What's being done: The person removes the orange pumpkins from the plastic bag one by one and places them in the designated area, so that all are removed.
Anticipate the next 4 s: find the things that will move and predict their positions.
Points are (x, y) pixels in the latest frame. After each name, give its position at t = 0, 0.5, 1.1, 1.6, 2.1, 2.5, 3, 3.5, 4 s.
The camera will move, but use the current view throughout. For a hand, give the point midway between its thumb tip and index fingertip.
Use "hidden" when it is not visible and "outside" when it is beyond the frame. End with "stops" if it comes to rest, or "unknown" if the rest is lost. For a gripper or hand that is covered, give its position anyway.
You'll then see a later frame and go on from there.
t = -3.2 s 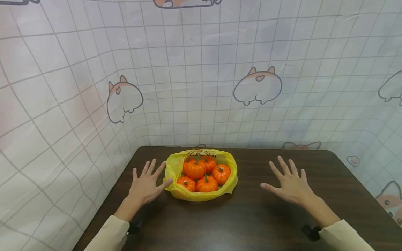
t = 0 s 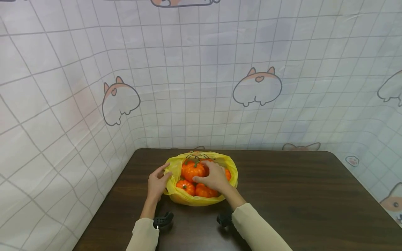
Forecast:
small orange pumpkin: (195, 172) (196, 169) (206, 166) (221, 164) (231, 158) (240, 155) (249, 155) (251, 161) (252, 165)
right hand: (196, 168) (197, 165) (207, 164) (221, 161) (231, 157) (241, 153) (250, 154) (251, 159) (252, 162)

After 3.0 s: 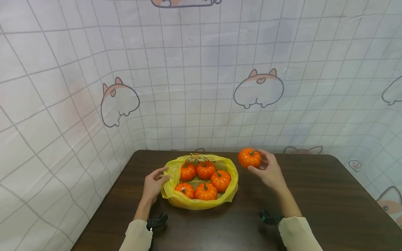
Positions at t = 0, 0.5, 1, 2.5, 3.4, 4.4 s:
small orange pumpkin: (249, 158) (251, 164) (252, 168) (250, 170) stops
right hand: (251, 157) (252, 162) (253, 165) (250, 168) (250, 166) (255, 162)

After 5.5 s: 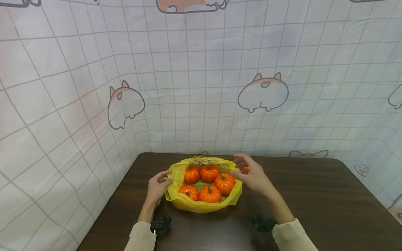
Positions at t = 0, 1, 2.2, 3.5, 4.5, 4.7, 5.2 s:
small orange pumpkin: (225, 183) (225, 183) (224, 186) (225, 186) (228, 178) (231, 176) (236, 172)
right hand: (230, 163) (224, 174) (224, 181) (224, 181) (226, 174) (227, 172) (234, 169)

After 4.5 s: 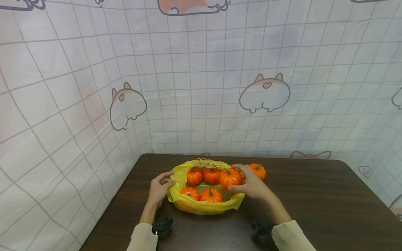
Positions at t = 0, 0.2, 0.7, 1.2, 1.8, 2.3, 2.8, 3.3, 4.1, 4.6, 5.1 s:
small orange pumpkin: (231, 179) (233, 177) (239, 173) (248, 168) (262, 164) (271, 164) (277, 168) (278, 173) stops
right hand: (228, 175) (230, 173) (236, 169) (245, 164) (259, 159) (268, 159) (274, 163) (275, 169) stops

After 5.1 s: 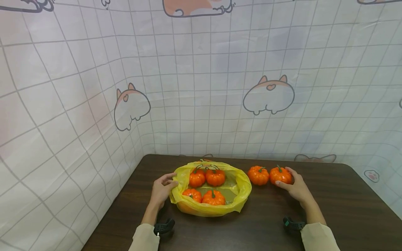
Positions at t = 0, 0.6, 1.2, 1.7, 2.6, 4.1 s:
right hand: (277, 172) (278, 172) (278, 171) (274, 158) (226, 175) (215, 194)

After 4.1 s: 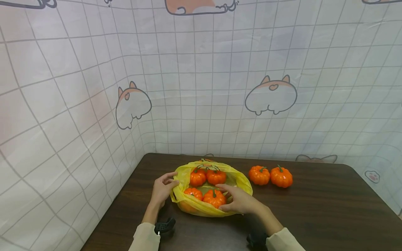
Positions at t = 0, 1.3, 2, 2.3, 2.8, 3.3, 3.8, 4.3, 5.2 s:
small orange pumpkin: (215, 199) (234, 178) (249, 170) (255, 167) (267, 165) (279, 165) (292, 166) (300, 171) (305, 178)
right hand: (216, 193) (232, 174) (248, 166) (254, 164) (265, 161) (277, 161) (290, 162) (298, 166) (303, 172)

